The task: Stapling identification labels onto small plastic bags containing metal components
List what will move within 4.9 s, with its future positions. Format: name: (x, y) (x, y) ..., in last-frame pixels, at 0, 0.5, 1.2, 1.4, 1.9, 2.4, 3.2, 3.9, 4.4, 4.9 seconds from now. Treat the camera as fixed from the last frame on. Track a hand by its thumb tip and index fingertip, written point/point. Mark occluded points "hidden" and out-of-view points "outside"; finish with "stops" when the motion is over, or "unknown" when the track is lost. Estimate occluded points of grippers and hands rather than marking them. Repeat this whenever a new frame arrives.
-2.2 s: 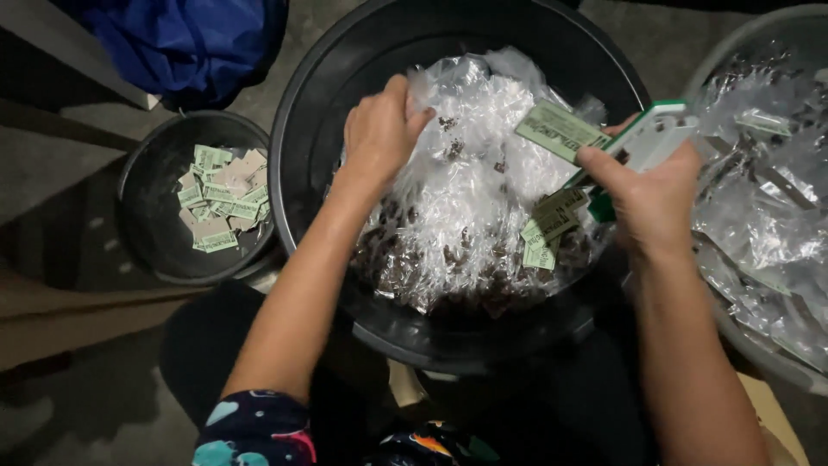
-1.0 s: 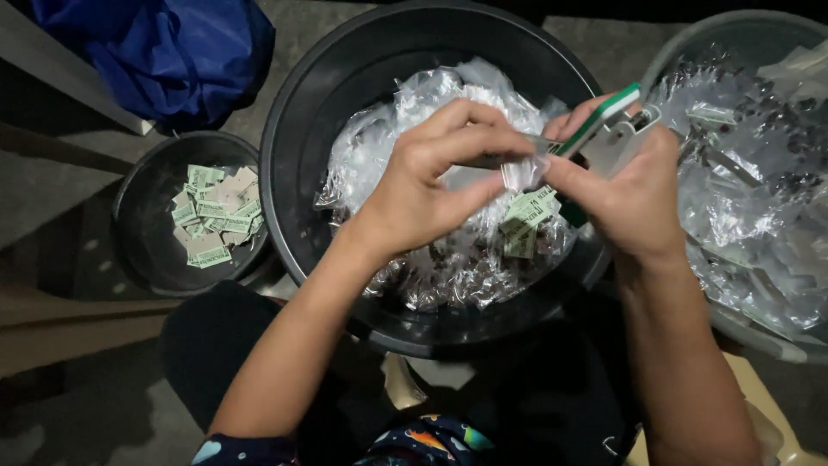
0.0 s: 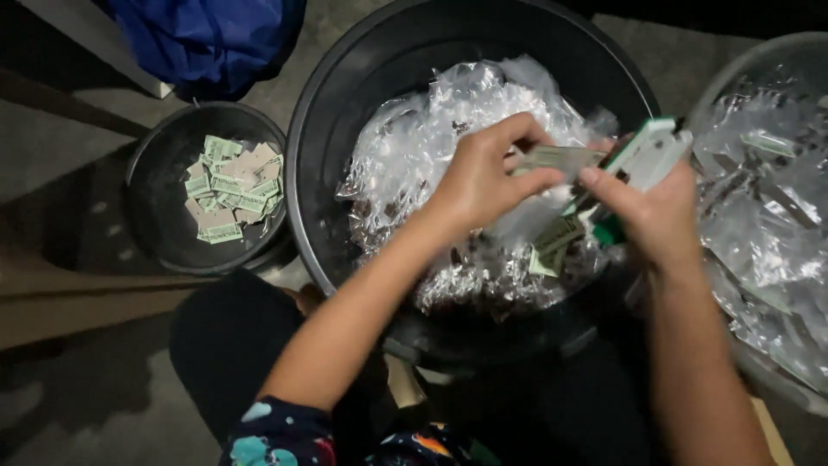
green and white stapler: (637, 166) (676, 190) (630, 163) (687, 142) (658, 160) (715, 148) (714, 164) (688, 175) (669, 187) (668, 184)
clear bag bundle with green label: (550, 181) (578, 193) (545, 167) (568, 143) (561, 176) (533, 171) (536, 198) (595, 169) (580, 183) (574, 185)
left hand: (550, 173)/(544, 149) (385, 124)/(384, 125) (541, 103)/(510, 93) (569, 193)/(523, 150) (530, 171)/(575, 148) (517, 168)/(509, 145) (524, 184)/(534, 167) (383, 161)/(377, 167) (402, 160)/(399, 158) (390, 120)/(379, 125)
right hand: (592, 177)/(606, 148) (629, 197)/(660, 173) (581, 167)/(614, 153) (616, 144)/(660, 120) (595, 174)/(618, 150) (651, 123)/(684, 104) (682, 143)/(679, 142) (634, 182)/(669, 162) (615, 194)/(643, 172) (614, 196)/(644, 175)

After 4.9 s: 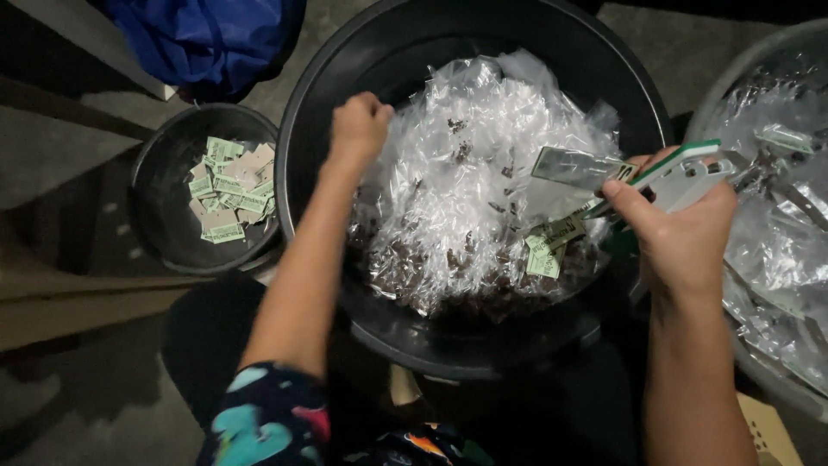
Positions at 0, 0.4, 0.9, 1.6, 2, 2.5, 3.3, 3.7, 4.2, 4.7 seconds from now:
green and white stapler: (670, 181) (677, 185) (697, 183) (692, 185) (626, 178) (690, 153) (679, 173) (715, 153) (635, 107) (649, 119)
clear bag bundle with green label: (572, 184) (579, 183) (599, 176) (596, 174) (526, 179) (572, 125) (563, 191) (523, 187) (532, 201) (517, 191)
left hand: (386, 120)/(376, 125) (415, 140)/(408, 142) (466, 248)/(469, 233) (441, 180)/(439, 183) (485, 79)/(485, 64) (573, 219)/(542, 152) (550, 189)/(577, 166) (531, 174)/(526, 164) (544, 198)/(538, 177) (513, 180)/(510, 167)
right hand: (614, 194)/(646, 173) (620, 197)/(652, 177) (639, 189)/(674, 167) (637, 187)/(668, 167) (563, 190)/(586, 170) (615, 146)/(664, 125) (595, 181)/(647, 156) (643, 139)/(683, 115) (628, 62)/(608, 100) (669, 70)/(635, 106)

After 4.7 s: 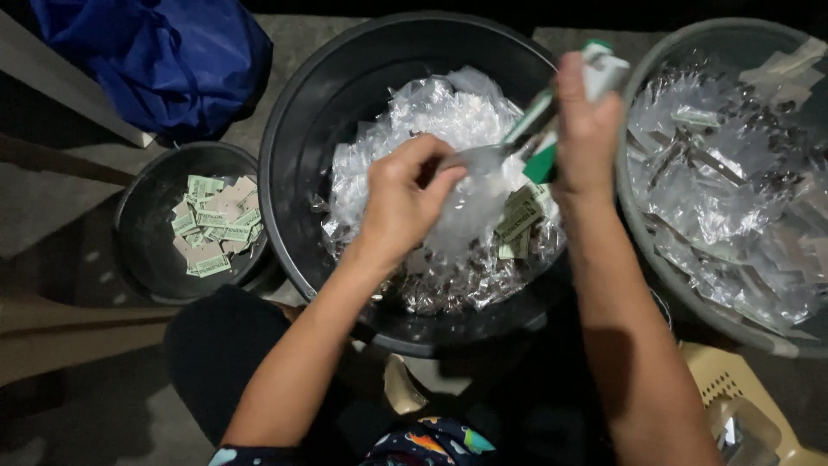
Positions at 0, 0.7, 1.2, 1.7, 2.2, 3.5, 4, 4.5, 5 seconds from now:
green and white stapler: (569, 106) (525, 122) (548, 169) (522, 176) (550, 170) (710, 142) (658, 142) (611, 143) (567, 143)
clear bag bundle with green label: (468, 181) (486, 199) (479, 181) (469, 188) (479, 186) (591, 205) hidden hidden hidden
left hand: (463, 172)/(459, 161) (480, 194)/(476, 185) (474, 179)/(443, 155) (448, 186)/(449, 178) (442, 173)/(458, 143) (521, 282)/(516, 262) (486, 221)/(485, 209) (515, 240)/(512, 227) (467, 195)/(458, 115)
right hand: (575, 64)/(557, 97) (514, 91)/(509, 122) (494, 186)/(522, 170) (489, 180)/(513, 168) (505, 188)/(528, 178) (665, 179)/(697, 120) unknown

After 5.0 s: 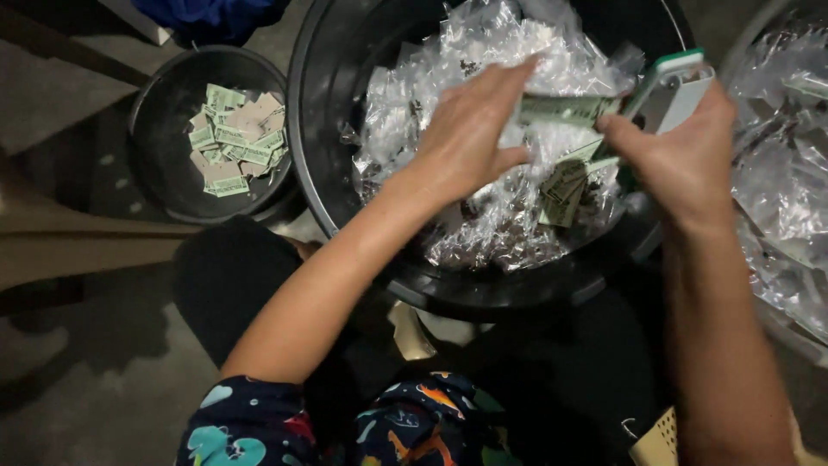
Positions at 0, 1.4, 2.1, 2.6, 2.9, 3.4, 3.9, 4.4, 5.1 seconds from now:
green and white stapler: (666, 106) (711, 142) (697, 114) (710, 101) (643, 96) (660, 103) (749, 101) (706, 101) (754, 111)
clear bag bundle with green label: (564, 116) (579, 133) (549, 148) (538, 163) (550, 181) (542, 136) (647, 86) (596, 112) (627, 113)
left hand: (525, 155)/(535, 55) (600, 151)/(602, 46) (541, 142)/(535, 108) (530, 160)/(530, 147) (552, 172)/(548, 161) (546, 132)/(534, 118) (456, 109)/(430, 116) (447, 76)/(438, 72) (438, 101)/(438, 103)
right hand: (609, 125)/(643, 90) (624, 141)/(687, 116) (759, 78)/(716, 75) (750, 66)/(686, 67) (655, 56)/(621, 89) (600, 117)/(605, 90) (694, 94)/(741, 75) (642, 106)/(713, 76) (684, 112)/(730, 93)

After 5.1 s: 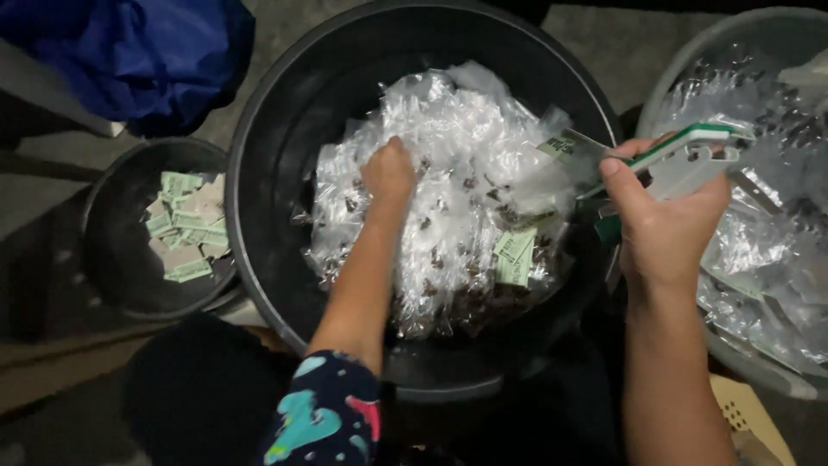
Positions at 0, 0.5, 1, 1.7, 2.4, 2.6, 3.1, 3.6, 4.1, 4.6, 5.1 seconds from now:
green and white stapler: (675, 166) (571, 170) (663, 155) (708, 185) (608, 135) (667, 132) (722, 147) (675, 155) (556, 159) (570, 189) (601, 182)
clear bag bundle with green label: (564, 171) (511, 196) (530, 187) (519, 205) (506, 205) (501, 153) (621, 119) (563, 149) (480, 183) (469, 209) (507, 178)
small clear bag of metal parts: hidden hidden hidden hidden hidden hidden hidden hidden (438, 223) (453, 163) (475, 170)
left hand: (399, 155)/(399, 156) (448, 138)/(439, 148) (516, 197)/(481, 107) (489, 202)/(484, 180) (479, 185)/(486, 185) (479, 142)/(485, 127) (425, 183)/(422, 176) (400, 160)/(400, 160) (457, 145)/(462, 125) (448, 95)/(449, 78) (466, 108)/(447, 104)
right hand: (614, 168)/(652, 150) (519, 186)/(548, 161) (579, 171)/(628, 139) (642, 142)/(678, 140) (607, 101)/(590, 97) (604, 133)/(655, 96) (667, 141)/(719, 109) (616, 162)/(661, 133) (499, 172)/(526, 148) (518, 211)/(541, 184) (548, 178)/(586, 161)

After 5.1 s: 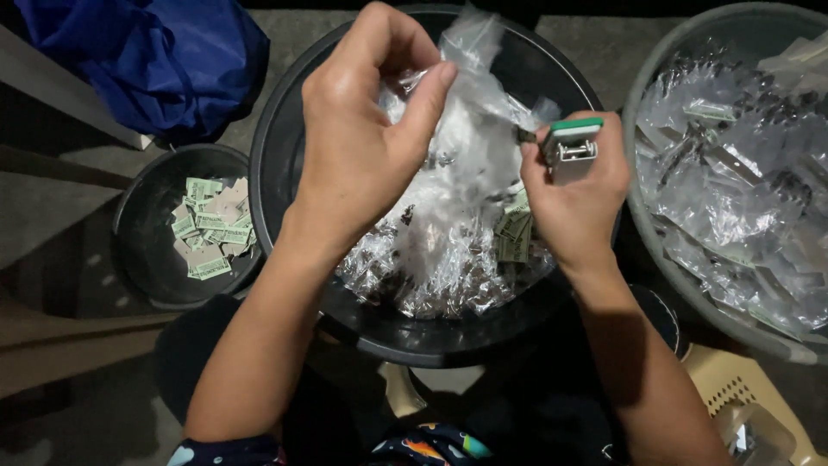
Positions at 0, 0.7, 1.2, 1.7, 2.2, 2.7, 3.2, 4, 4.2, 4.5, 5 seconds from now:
green and white stapler: (572, 146) (547, 169) (610, 138) (582, 142) (599, 129) (598, 146) (573, 149) (548, 104) (540, 113) (558, 108) (534, 111)
clear bag bundle with green label: (492, 149) (473, 197) (513, 135) (485, 160) (501, 138) (484, 160) (480, 182) (482, 191) (480, 188) (476, 184) (490, 195)
small clear bag of metal parts: (453, 123) (450, 142) (451, 112) (478, 131) (502, 132) (484, 160) hidden hidden hidden hidden hidden
left hand: (443, 73)/(427, 68) (439, 84)/(438, 59) (448, 46)/(453, 16) (484, 104)/(493, 80) (490, 148)/(473, 102) (500, 143)/(513, 97) (472, 174)/(493, 156) (473, 183)/(470, 170) (468, 176)/(459, 171) (463, 169)/(456, 167) (486, 186)/(479, 179)
right hand: (528, 148)/(557, 128) (512, 185)/(525, 165) (551, 139)/(589, 113) (522, 153)/(559, 125) (531, 135)/(572, 105) (526, 159)/(568, 130) (512, 167)/(545, 136) (534, 68)/(528, 104) (521, 88)/(525, 104) (561, 72)/(547, 106) (527, 72)/(521, 104)

